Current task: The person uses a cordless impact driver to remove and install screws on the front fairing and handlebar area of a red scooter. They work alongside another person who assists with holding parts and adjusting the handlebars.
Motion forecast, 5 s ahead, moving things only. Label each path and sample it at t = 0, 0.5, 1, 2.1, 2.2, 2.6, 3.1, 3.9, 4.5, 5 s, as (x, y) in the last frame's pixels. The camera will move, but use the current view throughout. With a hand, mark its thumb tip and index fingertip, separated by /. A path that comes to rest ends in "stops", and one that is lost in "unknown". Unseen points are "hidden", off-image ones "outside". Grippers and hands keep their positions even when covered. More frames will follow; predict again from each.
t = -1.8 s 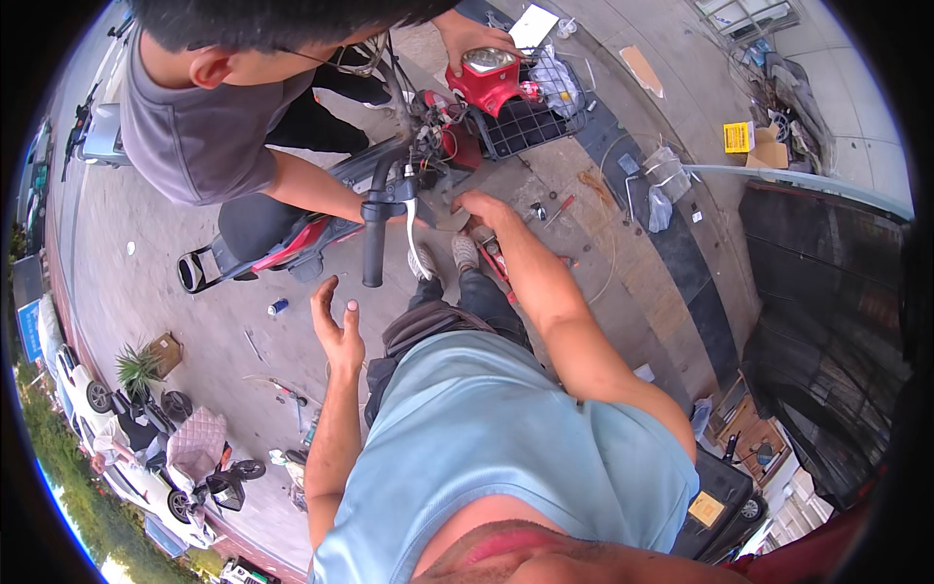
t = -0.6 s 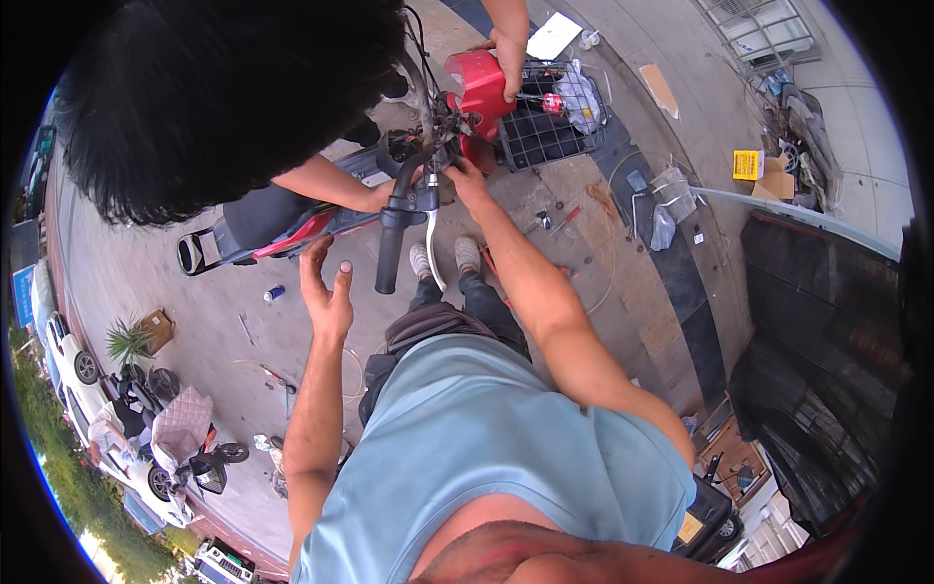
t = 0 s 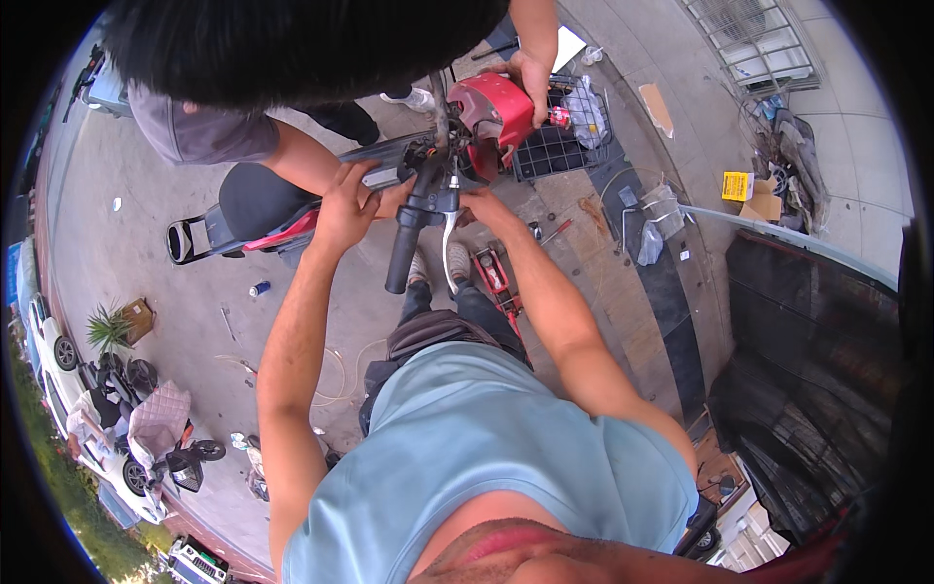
left hand: (376, 193)/(376, 162) (394, 199)/(393, 157) (409, 158)/(404, 149) (332, 310)/(321, 305) (327, 307)/(317, 297) (318, 299)/(312, 289) (326, 287)/(318, 275) (323, 265)/(318, 247) (356, 172)/(360, 166) (366, 174)/(368, 167)
right hand: (455, 202)/(449, 205) (426, 191)/(421, 191) (454, 172)/(452, 164) (452, 159)/(445, 157) (451, 155)/(441, 151) (431, 161)/(431, 152) (419, 168)/(416, 161) (420, 167)/(414, 161) (428, 151)/(423, 150) (424, 143)/(426, 140)

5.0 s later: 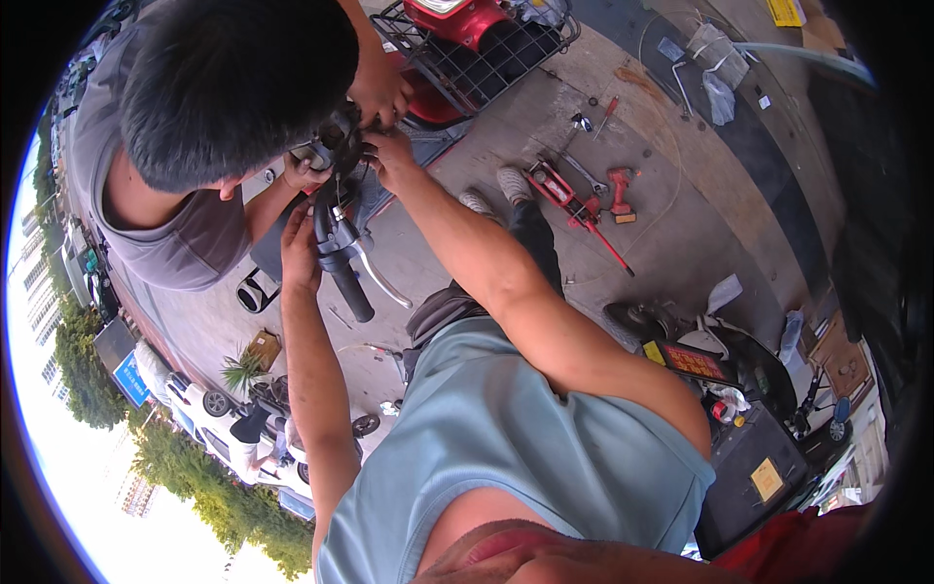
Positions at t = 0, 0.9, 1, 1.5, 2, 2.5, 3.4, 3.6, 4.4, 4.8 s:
dark metal socket with thin bit: hidden (388, 144) (410, 119) (506, 98) (574, 79) (471, 104) hidden hidden hidden (480, 110)
left hand: (310, 214)/(315, 199) (312, 237)/(320, 223) (308, 238)/(315, 222) (293, 286)/(294, 267) (297, 450)/(272, 372) (447, 204)/(437, 178) (450, 249)/(440, 236) (454, 264)/(443, 252) (457, 312)/(447, 305) (452, 314)/(441, 306)
right hand: (362, 133)/(365, 126) (385, 128)/(386, 131) (409, 126)/(413, 126) (496, 112)/(497, 101) (569, 87)/(569, 84) (472, 112)/(466, 109) (384, 128)/(357, 114) (387, 125)/(362, 107) (460, 135)/(418, 105) (491, 126)/(455, 105)

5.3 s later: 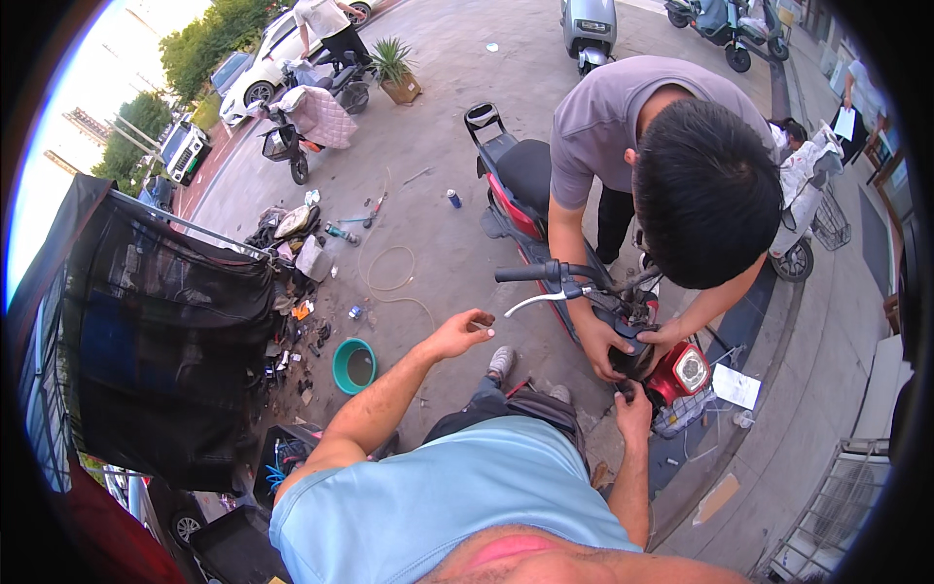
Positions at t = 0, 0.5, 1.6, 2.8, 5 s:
dark metal socket with thin bit: (625, 390) (629, 389) (614, 375) hidden (608, 371)
left hand: (492, 333)/(492, 319) (495, 334)/(494, 318) (482, 323)/(482, 306) (455, 304)/(456, 286) (452, 263)/(443, 245)

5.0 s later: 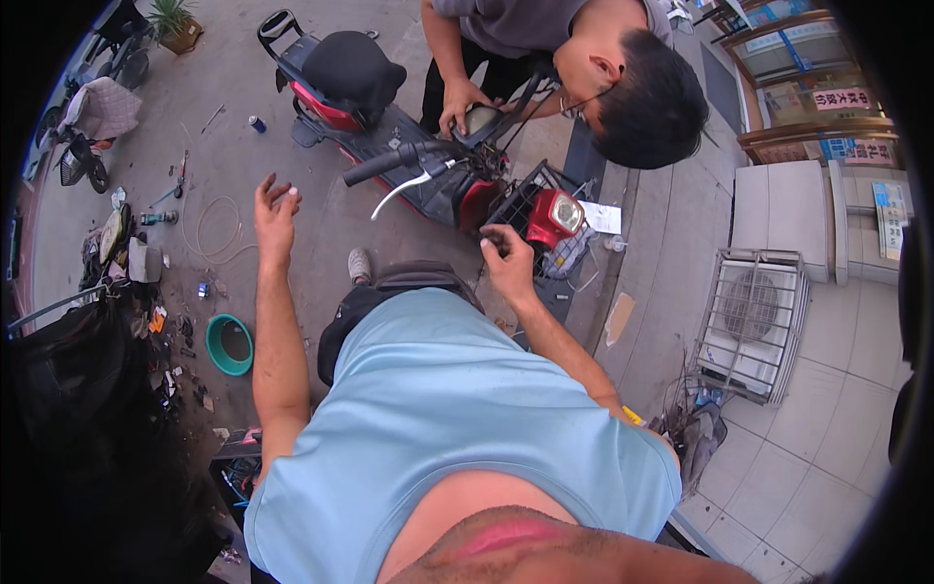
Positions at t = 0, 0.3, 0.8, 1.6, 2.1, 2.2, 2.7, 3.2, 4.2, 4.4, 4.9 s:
dark metal socket with thin bit: (496, 241) (507, 230) (508, 236) (507, 234) (455, 206) (443, 194) hidden hidden hidden hidden (481, 310)
left hand: (293, 189)/(276, 175) (347, 163)/(320, 141) (417, 155)/(390, 122) (390, 148)/(362, 116) (392, 145)/(365, 113) (387, 144)/(359, 112) (356, 154)/(326, 125) (351, 167)/(318, 138) (303, 188)/(269, 173) (290, 182)/(258, 169) (259, 165)/(246, 162)
right hand: (485, 242)/(485, 231) (498, 228)/(498, 217) (499, 234)/(501, 227) (501, 235)/(502, 228) (459, 197)/(452, 196) (450, 185)/(444, 181) (449, 163)/(438, 159) (449, 162)/(441, 153) (482, 265)/(477, 267) (492, 284)/(489, 284) (489, 301)/(490, 300)

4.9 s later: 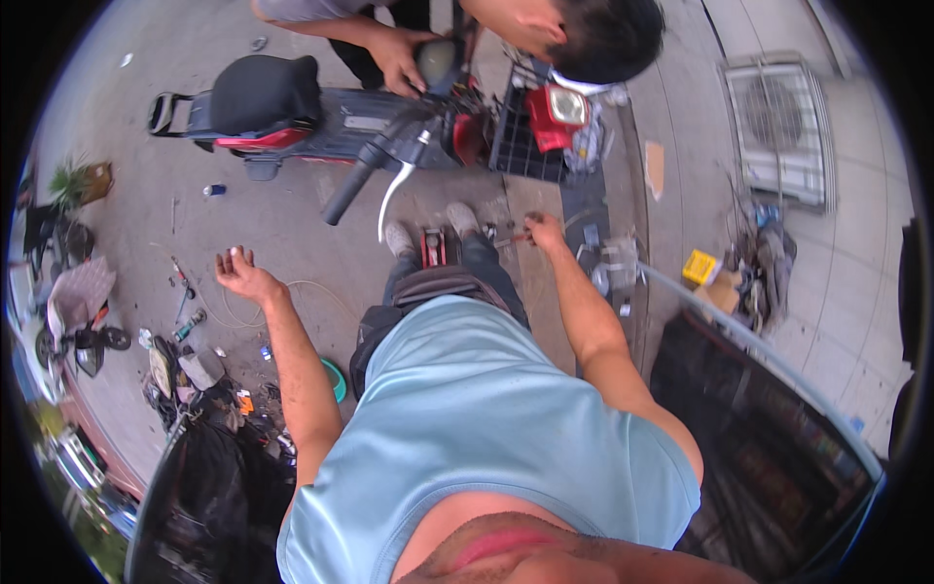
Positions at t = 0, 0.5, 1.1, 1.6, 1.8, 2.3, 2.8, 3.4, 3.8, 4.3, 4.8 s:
dark metal socket with thin bit: (522, 234) (531, 309) (533, 278) (531, 300) (527, 309) (510, 321) (518, 304) hidden hidden hidden (530, 268)
left hand: (234, 252)/(221, 256) (252, 178)/(241, 180) (275, 179)/(265, 178) (301, 178)/(288, 182) (311, 175)/(299, 179) (311, 183)/(298, 186) (303, 203)/(282, 209) (436, 202)/(437, 194) (450, 196)/(449, 185) (429, 190)/(428, 178) (417, 202)/(410, 193)
right hand: (526, 222)/(526, 219) (526, 308)/(528, 306) (526, 278)/(528, 275) (526, 300)/(526, 298) (521, 307)/(522, 305) (506, 319)/(507, 318) (514, 302)/(514, 301) (538, 279)/(538, 281) (558, 279)/(562, 280) (557, 284)/(558, 289) (531, 276)/(532, 277)

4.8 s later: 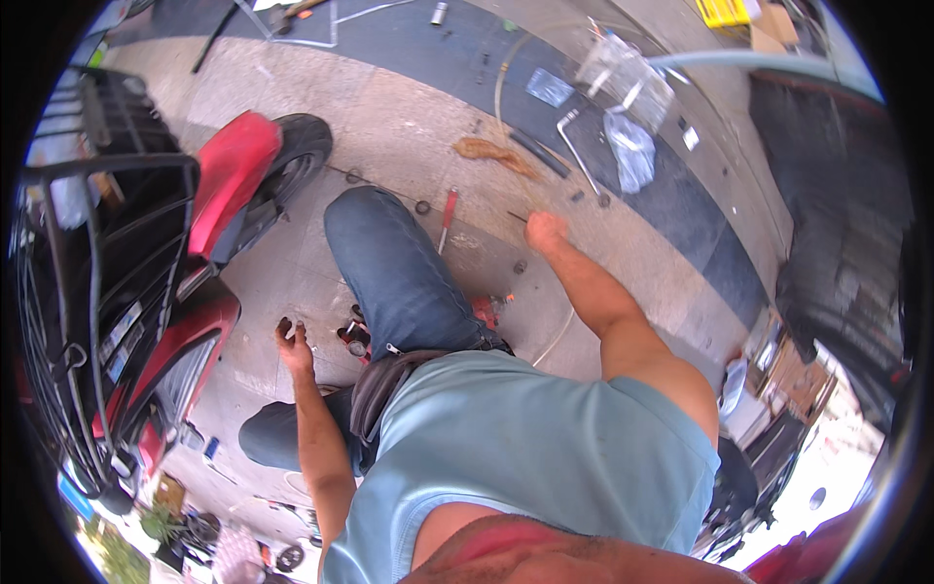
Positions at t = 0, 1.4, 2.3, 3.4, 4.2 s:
dark metal socket with thin bit: (520, 219) hidden hidden (307, 283) (212, 411)
left hand: (297, 323)/(285, 319) (295, 336)/(269, 319) (224, 570)/(236, 577) (273, 383)/(230, 377) (213, 424)/(235, 398)
right hand: (532, 229)/(535, 225) (501, 191)/(503, 184) (478, 187)/(479, 180) (311, 294)/(304, 287) (433, 207)/(431, 198)

